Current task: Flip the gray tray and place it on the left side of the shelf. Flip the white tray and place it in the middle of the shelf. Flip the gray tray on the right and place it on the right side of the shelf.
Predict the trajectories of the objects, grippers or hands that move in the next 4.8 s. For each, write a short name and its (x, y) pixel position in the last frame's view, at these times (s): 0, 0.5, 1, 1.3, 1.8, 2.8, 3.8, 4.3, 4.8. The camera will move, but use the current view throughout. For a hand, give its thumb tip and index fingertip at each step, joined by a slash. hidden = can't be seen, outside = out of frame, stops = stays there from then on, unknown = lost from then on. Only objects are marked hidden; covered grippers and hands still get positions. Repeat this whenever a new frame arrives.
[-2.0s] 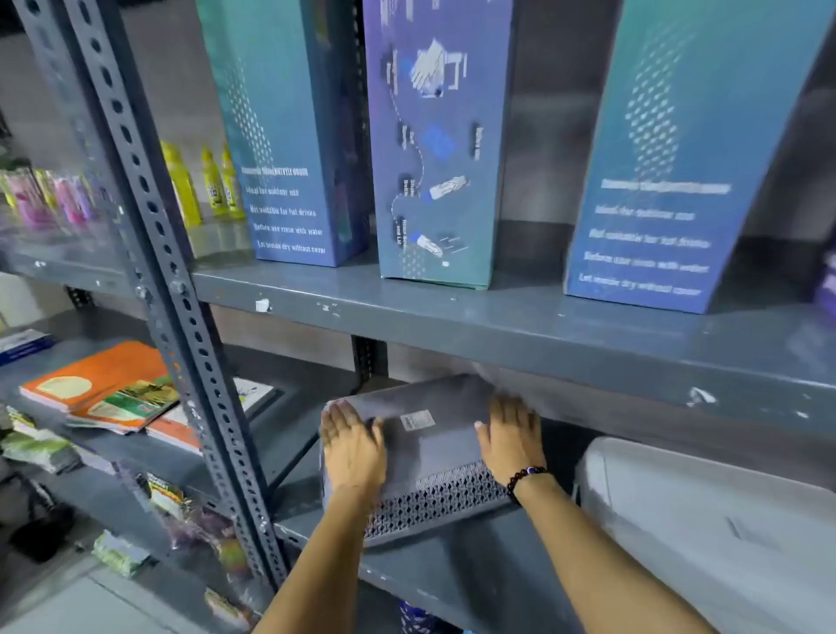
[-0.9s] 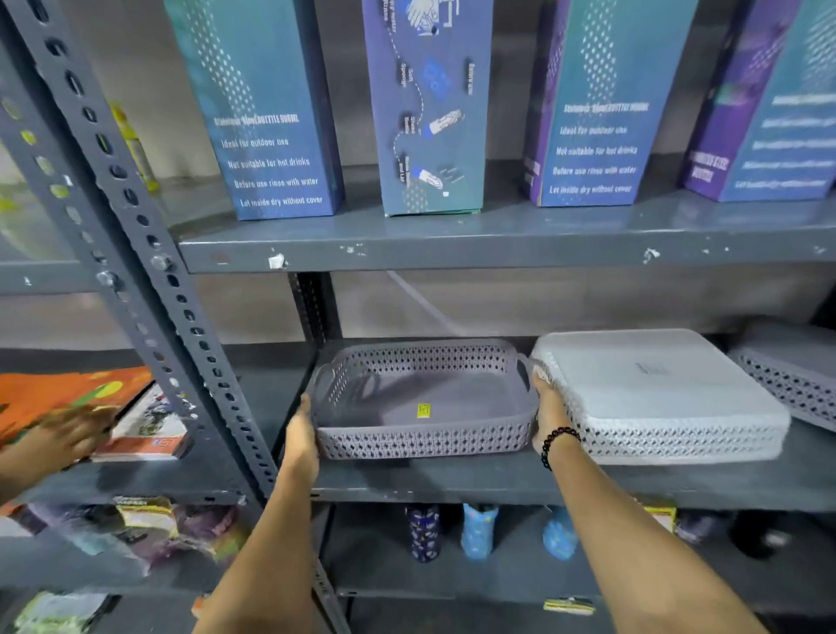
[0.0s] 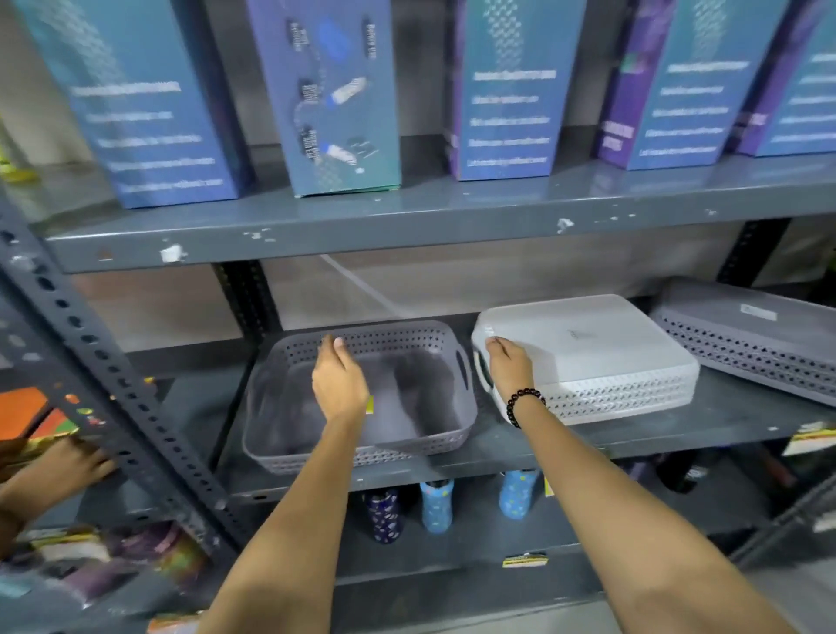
white perforated plastic tray: (588, 357) (578, 362) (582, 353) (594, 307) (587, 352) (576, 367) (569, 368) stops
gray perforated plastic tray: (754, 333) (754, 333) (754, 333) (754, 333) (754, 333) (754, 333) (736, 349) (756, 288) (764, 343)
left hand: (332, 341)/(325, 337) (517, 323)/(496, 328) (514, 312)/(489, 339) (490, 298)/(496, 306) (495, 351)/(513, 355) (531, 352)/(513, 338) (709, 286)/(672, 299) (664, 266)/(671, 288) (681, 327)/(665, 335)
right hand: (490, 340)/(481, 345) (639, 315)/(646, 322) (657, 302)/(664, 321) (721, 279)/(679, 299) (670, 324)/(664, 331) (694, 342)/(685, 351) outside outside outside

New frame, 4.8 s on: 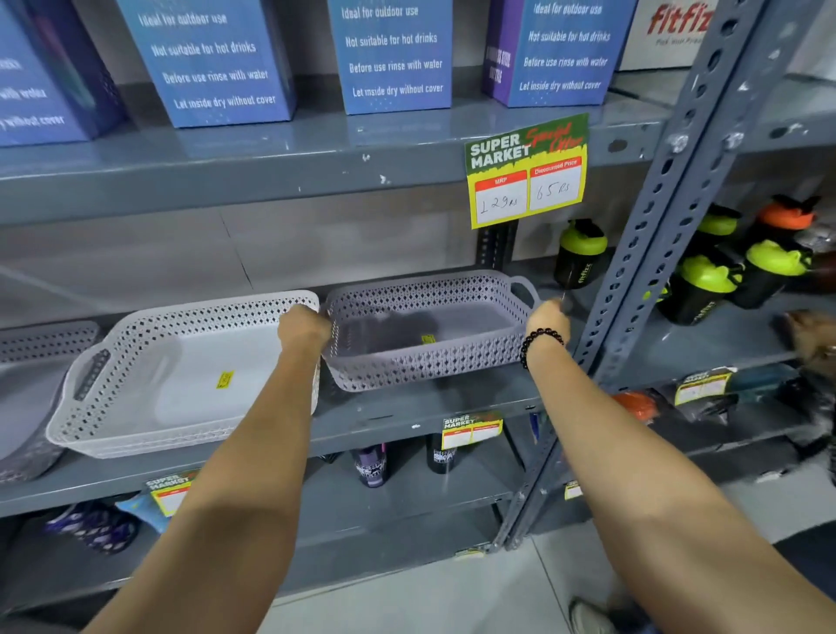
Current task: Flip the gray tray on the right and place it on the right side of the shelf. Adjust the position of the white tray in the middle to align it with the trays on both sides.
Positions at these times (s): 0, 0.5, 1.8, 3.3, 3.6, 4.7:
left hand: (322, 320)/(316, 329) (332, 340)/(321, 353) (66, 373)/(86, 340) (69, 362)/(87, 341) (62, 370)/(89, 343) (65, 374)/(82, 350)
right hand: (558, 317)/(557, 318) (524, 336)/(534, 343) (330, 346)/(326, 305) (326, 349)/(325, 307) (328, 349)/(326, 308) (326, 356)/(324, 312)

